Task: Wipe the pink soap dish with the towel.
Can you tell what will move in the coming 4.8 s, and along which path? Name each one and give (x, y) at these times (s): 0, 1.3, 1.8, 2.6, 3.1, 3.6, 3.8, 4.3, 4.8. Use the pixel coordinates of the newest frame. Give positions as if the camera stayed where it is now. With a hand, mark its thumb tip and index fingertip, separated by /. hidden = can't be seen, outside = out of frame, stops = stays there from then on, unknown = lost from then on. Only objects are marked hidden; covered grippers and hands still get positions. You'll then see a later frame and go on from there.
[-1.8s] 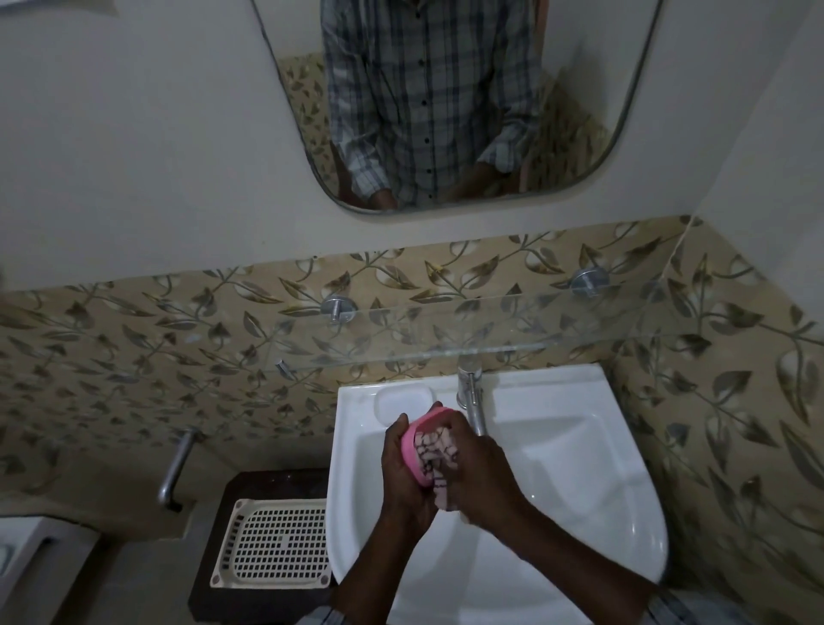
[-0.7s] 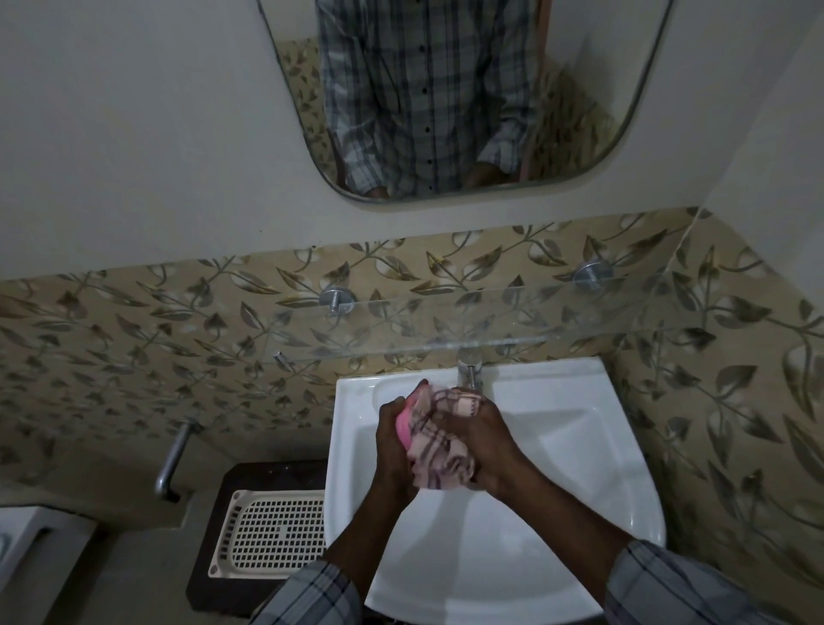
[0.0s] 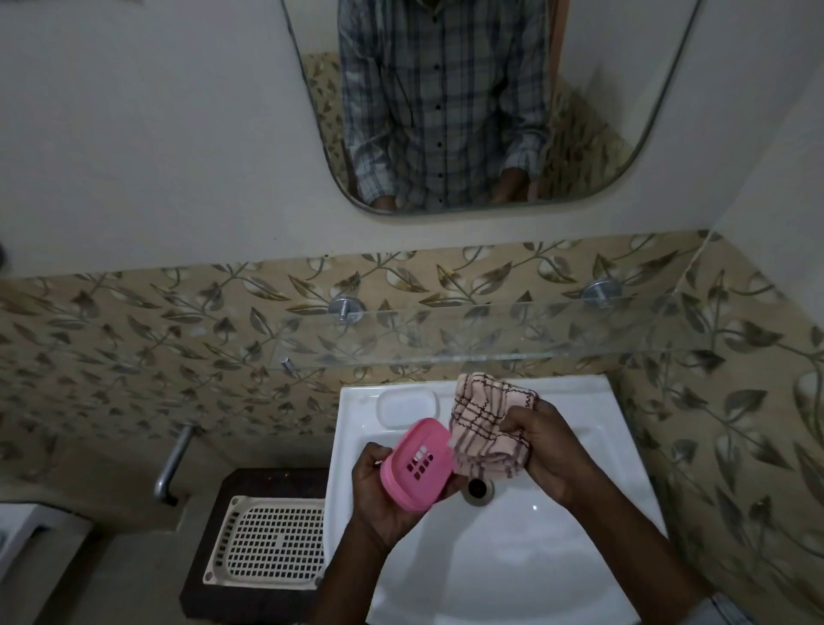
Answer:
pink soap dish: (417, 465) (422, 455) (418, 455) (434, 438) (427, 457) (423, 441) (427, 436) (419, 421) (441, 423)
checked towel: (489, 424) (507, 427) (523, 421) (446, 453) (451, 444) (448, 449) (438, 465) (445, 463) (468, 414)
left hand: (404, 449)/(445, 436) (412, 430)/(444, 434) (403, 436)/(441, 441) (429, 417)/(463, 427) (431, 426)/(462, 436) (425, 415)/(459, 428) (420, 414)/(449, 430) (420, 414)/(437, 409) (375, 400)/(416, 409)
right hand: (503, 431)/(480, 403) (523, 415)/(515, 398) (525, 413)/(521, 394) (461, 461)/(433, 439) (468, 445)/(451, 431) (464, 461)/(449, 439) (444, 477)/(425, 444) (436, 436)/(425, 438) (443, 425)/(451, 408)

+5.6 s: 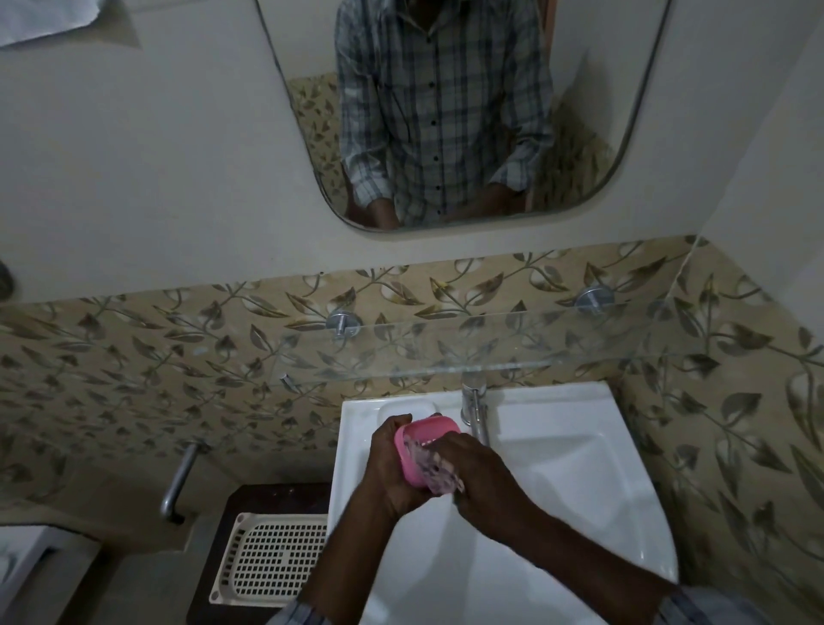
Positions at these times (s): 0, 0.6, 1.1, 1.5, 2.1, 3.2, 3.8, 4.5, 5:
pink soap dish: (422, 447) (419, 428) (414, 430) (417, 443) (411, 456) (439, 465) (424, 456) (446, 424) (437, 439)
checked towel: (436, 468) (454, 463) (440, 447) (439, 463) (441, 456) (461, 449) (449, 430) (487, 425) (459, 412)
left hand: (413, 422)/(450, 433) (423, 399)/(417, 397) (396, 399)/(450, 432) (404, 406)/(451, 427) (405, 423)/(422, 414) (445, 462)/(457, 461) (436, 449)/(446, 443) (456, 439)/(453, 424) (442, 417)/(448, 429)
right hand: (448, 481)/(419, 447) (436, 438)/(422, 440) (426, 462)/(438, 436) (445, 458)/(430, 443) (431, 423)/(418, 429) (473, 462)/(441, 424) (460, 441)/(439, 401) (470, 407)/(470, 384) (458, 417)/(441, 384)

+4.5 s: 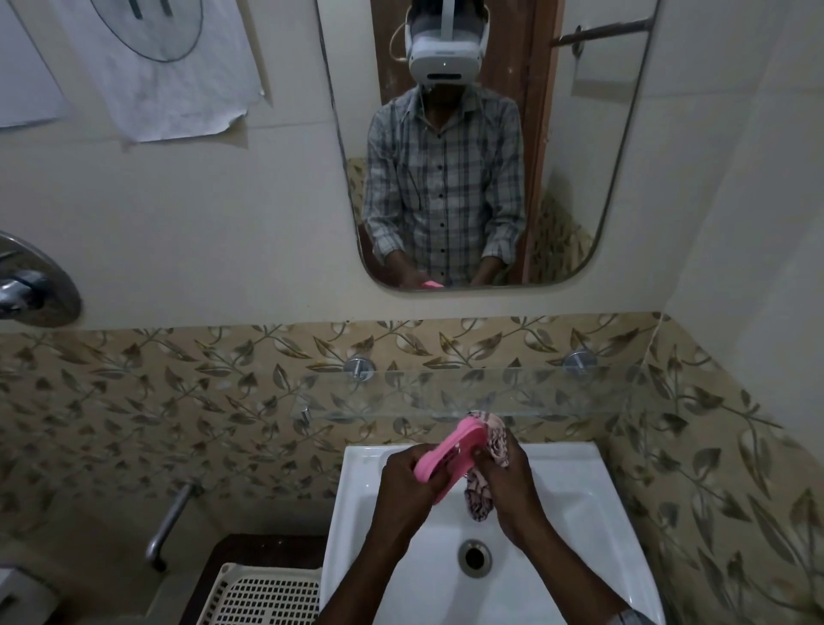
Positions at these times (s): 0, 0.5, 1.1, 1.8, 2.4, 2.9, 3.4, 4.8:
pink soap dish: (451, 456) (441, 472) (422, 471) (432, 472) (428, 469) (425, 466) (433, 498) (425, 475)
checked towel: (485, 464) (462, 448) (446, 458) (453, 452) (405, 461) (459, 455) (435, 459) (464, 515)
left hand: (460, 469)/(456, 459) (447, 452)/(452, 463) (427, 457)/(432, 481) (439, 471)/(446, 474) (414, 460)/(420, 474) (425, 466)/(432, 453) (434, 471)/(434, 483) (401, 451)/(428, 454)
right hand: (470, 447)/(472, 425) (461, 453)/(448, 421) (442, 454)/(430, 437) (465, 463)/(445, 428) (426, 459)/(410, 430) (461, 460)/(455, 436) (447, 461)/(444, 430) (447, 485)/(447, 472)

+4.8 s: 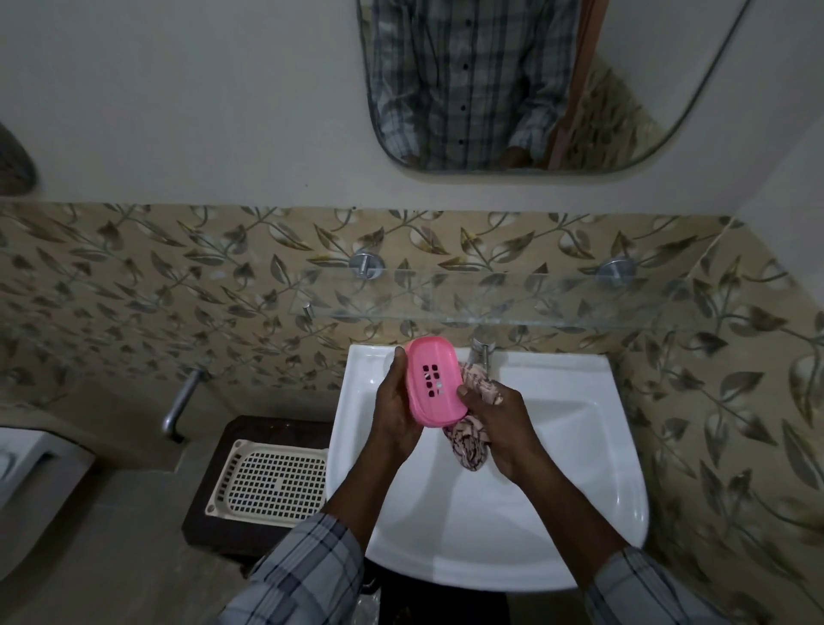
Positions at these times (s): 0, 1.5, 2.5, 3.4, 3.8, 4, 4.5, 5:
pink soap dish: (434, 380) (435, 394) (434, 389) (455, 367) (439, 380) (448, 377) (445, 383) (425, 377)
checked towel: (472, 420) (435, 364) (465, 440) (480, 424) (497, 385) (463, 357) (454, 363) (472, 397)
left hand: (410, 355)/(438, 359) (425, 358)/(462, 357) (414, 360)/(441, 370) (469, 353)/(449, 351) (413, 355)/(449, 366) (437, 350)/(462, 357) (424, 355)/(456, 355) (399, 359)/(430, 359)
right hand: (457, 391)/(457, 378) (434, 370)/(432, 352) (449, 414)/(441, 417) (466, 402)/(477, 378) (498, 373)/(492, 355) (459, 380)/(456, 339) (470, 380)/(446, 338) (468, 372)/(460, 375)

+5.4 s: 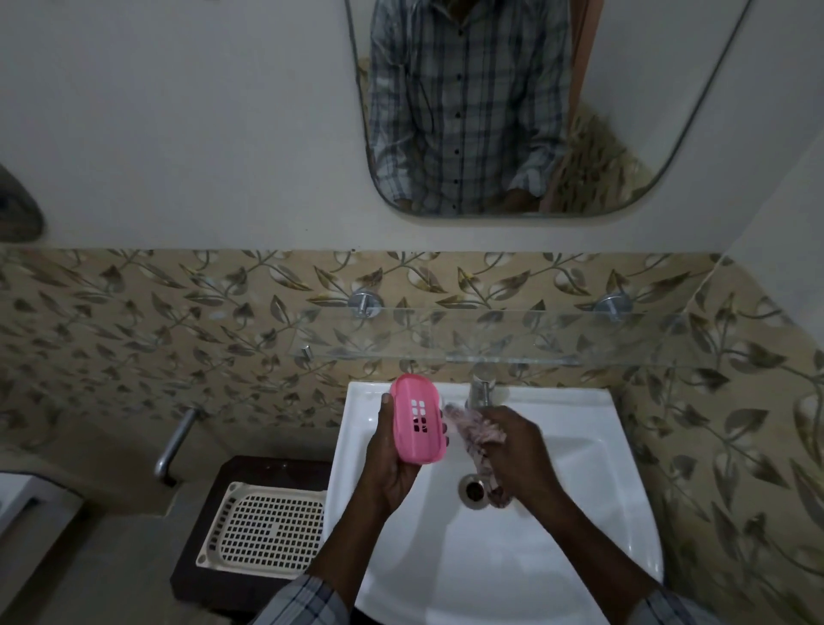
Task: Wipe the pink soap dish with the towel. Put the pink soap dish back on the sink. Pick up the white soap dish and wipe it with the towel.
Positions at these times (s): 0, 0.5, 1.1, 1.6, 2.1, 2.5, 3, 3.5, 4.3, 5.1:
pink soap dish: (417, 419) (445, 437) (494, 391) (553, 394) (538, 415) stops
checked towel: (482, 446) (490, 446) (443, 447) (438, 456) (448, 468) (468, 457) (483, 472) (501, 476) (519, 492) (539, 497)
white soap dish: (408, 403) (408, 403) (408, 403) (408, 403) (408, 403) (408, 403) (408, 403) (408, 403) (420, 449) (429, 476)
left hand: (400, 397)/(433, 407) (433, 413)/(464, 422) (404, 417)/(439, 437) (403, 433)/(434, 448) (410, 447)/(442, 461) (425, 421)/(464, 444) (429, 445)/(423, 427) (406, 429)/(393, 380) (421, 469)/(401, 433) (426, 453)/(419, 460)
right hand: (481, 430)/(471, 412) (481, 413)/(480, 414) (533, 396)/(529, 378) (530, 410)/(539, 406) (503, 414)/(514, 410) (479, 442)/(470, 441) (481, 474)/(476, 459) (503, 474)/(493, 457) (514, 487)/(501, 473) (536, 488)/(521, 473)

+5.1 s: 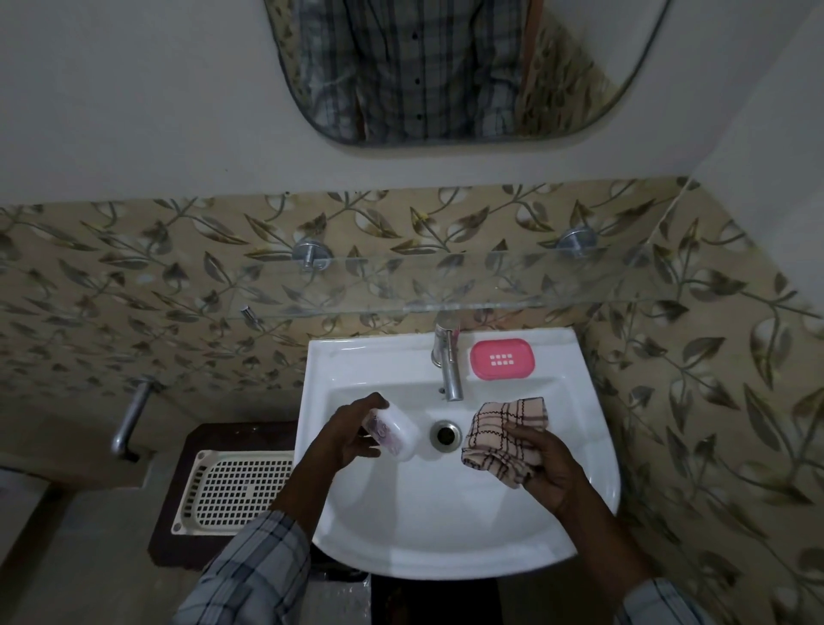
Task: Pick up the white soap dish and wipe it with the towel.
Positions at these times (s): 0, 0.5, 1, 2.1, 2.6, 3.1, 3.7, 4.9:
checked towel: (505, 439) (488, 439) (475, 441) (419, 449) (423, 452) (435, 451) (439, 430) (419, 413)
white soap dish: (391, 432) (404, 417) (394, 421) (401, 430) (402, 431) (413, 435) (426, 411) (412, 393)
left hand: (390, 408)/(386, 415) (425, 431)/(392, 385) (384, 397)/(402, 405) (411, 395)/(439, 414) (421, 394)/(441, 419) (429, 399)/(446, 425) (430, 380)/(434, 393) (381, 351)/(445, 381)
right hand: (501, 431)/(487, 418) (485, 428)/(475, 419) (472, 430)/(467, 420) (427, 468)/(408, 419) (444, 474)/(415, 451) (450, 453)/(427, 443) (439, 420)/(435, 437) (431, 430)/(415, 406)

